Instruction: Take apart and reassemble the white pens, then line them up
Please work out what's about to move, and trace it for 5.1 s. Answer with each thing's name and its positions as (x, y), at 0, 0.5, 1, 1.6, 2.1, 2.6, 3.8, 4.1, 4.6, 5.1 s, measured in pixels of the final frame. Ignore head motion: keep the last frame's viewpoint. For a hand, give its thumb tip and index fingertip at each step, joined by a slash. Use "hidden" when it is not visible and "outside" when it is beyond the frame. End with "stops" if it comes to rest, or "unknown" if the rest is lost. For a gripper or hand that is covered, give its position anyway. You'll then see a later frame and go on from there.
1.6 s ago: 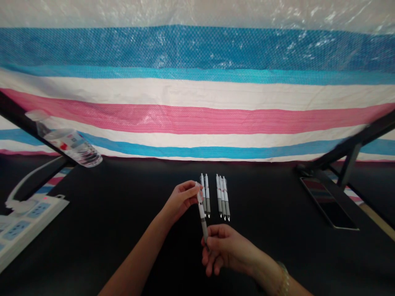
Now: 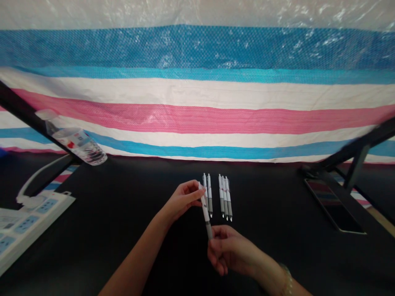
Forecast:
white pen with gray grip: (206, 215) (204, 209) (204, 209) (204, 209) (205, 203) (201, 201) (200, 201) (198, 198) (203, 194) (203, 193)
left hand: (206, 191)/(203, 194) (202, 186)/(198, 187) (201, 185)/(198, 187) (202, 185)/(198, 187) (203, 182)/(203, 185) (205, 187)/(198, 177) (202, 184)/(194, 174) (200, 182)/(193, 172) (200, 185)/(199, 174) (196, 182)/(195, 177)
right hand: (208, 244)/(211, 242) (208, 233)/(206, 239) (210, 225)/(203, 240) (207, 233)/(206, 241) (213, 220)/(206, 241) (211, 231)/(196, 230) (212, 241)/(197, 234) (211, 243)/(197, 238) (212, 242)/(205, 238) (224, 220)/(214, 215)

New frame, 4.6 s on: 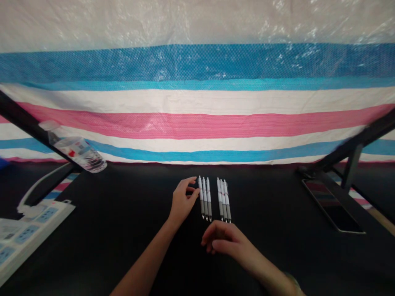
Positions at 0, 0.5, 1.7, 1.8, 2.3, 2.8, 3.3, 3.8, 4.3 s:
white pen with gray grip: (220, 199) (220, 199) (202, 210) (201, 213) (201, 214) (201, 215) stops
left hand: (199, 189)/(197, 179) (195, 187)/(194, 181) (201, 198)/(200, 200) (201, 199)/(203, 200) (199, 201)/(201, 207) (199, 196)/(200, 204) stops
right hand: (210, 247)/(204, 242) (224, 224)/(213, 219) (212, 225)/(211, 223) (207, 233)/(199, 234) (207, 233)/(206, 247) (206, 240)/(205, 240) (206, 240)/(202, 242) (206, 238)/(203, 242) (204, 245)/(203, 243)

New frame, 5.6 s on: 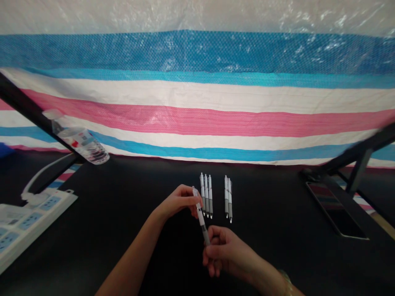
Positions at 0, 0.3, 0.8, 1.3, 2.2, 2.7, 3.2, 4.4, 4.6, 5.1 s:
white pen with gray grip: (201, 218) (202, 220) (201, 217) (200, 217) (199, 214) (202, 213) (199, 201) (197, 196) (197, 195) (201, 193)
left hand: (201, 199)/(202, 206) (202, 204)/(203, 210) (199, 198)/(201, 206) (200, 198)/(200, 205) (199, 194)/(200, 202) (201, 196)/(203, 204) (203, 192)/(200, 170) (201, 183)/(195, 170) (200, 182)/(194, 168) (199, 186)/(200, 177)
right hand: (203, 254)/(207, 245) (205, 249)/(205, 247) (205, 238)/(203, 243) (206, 240)/(201, 249) (208, 229)/(204, 248) (205, 235)/(207, 256) (209, 234)/(198, 229) (206, 239)/(196, 238) (205, 247)/(196, 247) (205, 243)/(199, 241)

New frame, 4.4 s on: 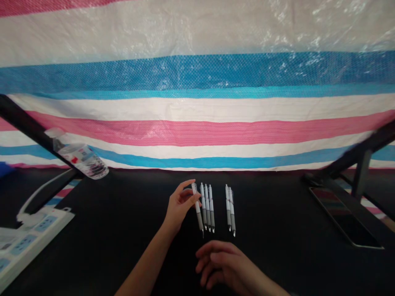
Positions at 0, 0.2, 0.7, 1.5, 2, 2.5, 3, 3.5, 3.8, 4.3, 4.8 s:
white pen with gray grip: (198, 209) (198, 208) (202, 205) (207, 207) stops
white pen with gray grip: (228, 208) (228, 208) (228, 208) (226, 214) (236, 238) (247, 259) (227, 267) (222, 263) stops
left hand: (200, 195)/(194, 181) (200, 194)/(193, 179) (200, 198)/(200, 188) (208, 214)/(210, 208) (214, 262)/(215, 240) (221, 270)/(211, 230) (209, 262)/(209, 255) (203, 255)/(204, 252) (205, 256)/(206, 251) (204, 256)/(206, 253) (209, 257)/(209, 254)
right hand: (209, 258)/(198, 257) (208, 268)/(198, 267) (207, 262)/(201, 260) (225, 238)/(226, 244) (238, 262)/(224, 259) (279, 258)/(278, 251) (250, 260)/(239, 271) (238, 258)/(233, 266) (243, 266)/(239, 277) (239, 268)/(233, 263) (240, 267)/(230, 264)

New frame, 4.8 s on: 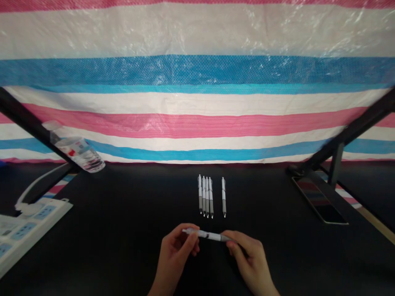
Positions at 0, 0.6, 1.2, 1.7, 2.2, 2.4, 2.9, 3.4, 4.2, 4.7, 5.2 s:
white pen with gray grip: (212, 236) (208, 232) (207, 232) (207, 231) (205, 227) (206, 228) (207, 231) (204, 233) (202, 235) (199, 206) (197, 207)
left hand: (200, 231)/(200, 232) (191, 228)/(193, 229) (191, 227)/(193, 228) (191, 226)/(192, 228) (181, 223)/(183, 223) (183, 223)/(185, 224) (191, 227)/(192, 226) (188, 224)/(190, 224) (186, 226)/(189, 227) (198, 196)/(198, 190) (200, 193)/(194, 180)
right hand: (226, 240)/(219, 239) (228, 237)/(224, 237) (233, 232)/(227, 245) (231, 231)/(228, 237) (248, 231)/(244, 229) (247, 231)/(243, 229) (230, 237)/(225, 240) (227, 238)/(222, 243) (222, 238)/(228, 264) (215, 227)/(209, 237) (211, 229)/(211, 242)

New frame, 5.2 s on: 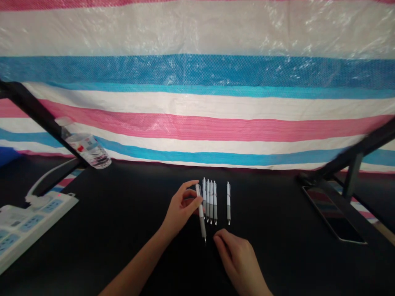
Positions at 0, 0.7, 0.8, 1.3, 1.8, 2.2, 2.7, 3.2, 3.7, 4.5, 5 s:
white pen with gray grip: (201, 212) (200, 211) (199, 210) (200, 195) stops
white pen with gray grip: (228, 203) (228, 203) (228, 203) (228, 203) (228, 203) (232, 208) (222, 225) (216, 235) (214, 238) (209, 230) (209, 231)
left hand: (205, 198)/(199, 183) (202, 196)/(196, 183) (200, 195)/(195, 183) (201, 183)/(201, 171) (200, 212)/(201, 201) (196, 231)/(200, 225) (203, 236)/(199, 211) (200, 228)/(204, 228) (196, 228)/(200, 228) (194, 226)/(196, 227) (194, 226)/(195, 227)
right hand: (215, 236)/(214, 251) (215, 237)/(214, 250) (215, 237)/(214, 250) (215, 237)/(214, 250) (223, 232)/(220, 214) (235, 228)/(230, 224) (243, 228)/(234, 227) (229, 234)/(222, 233) (233, 233)/(228, 249) (231, 234)/(226, 240) (233, 232)/(233, 250)

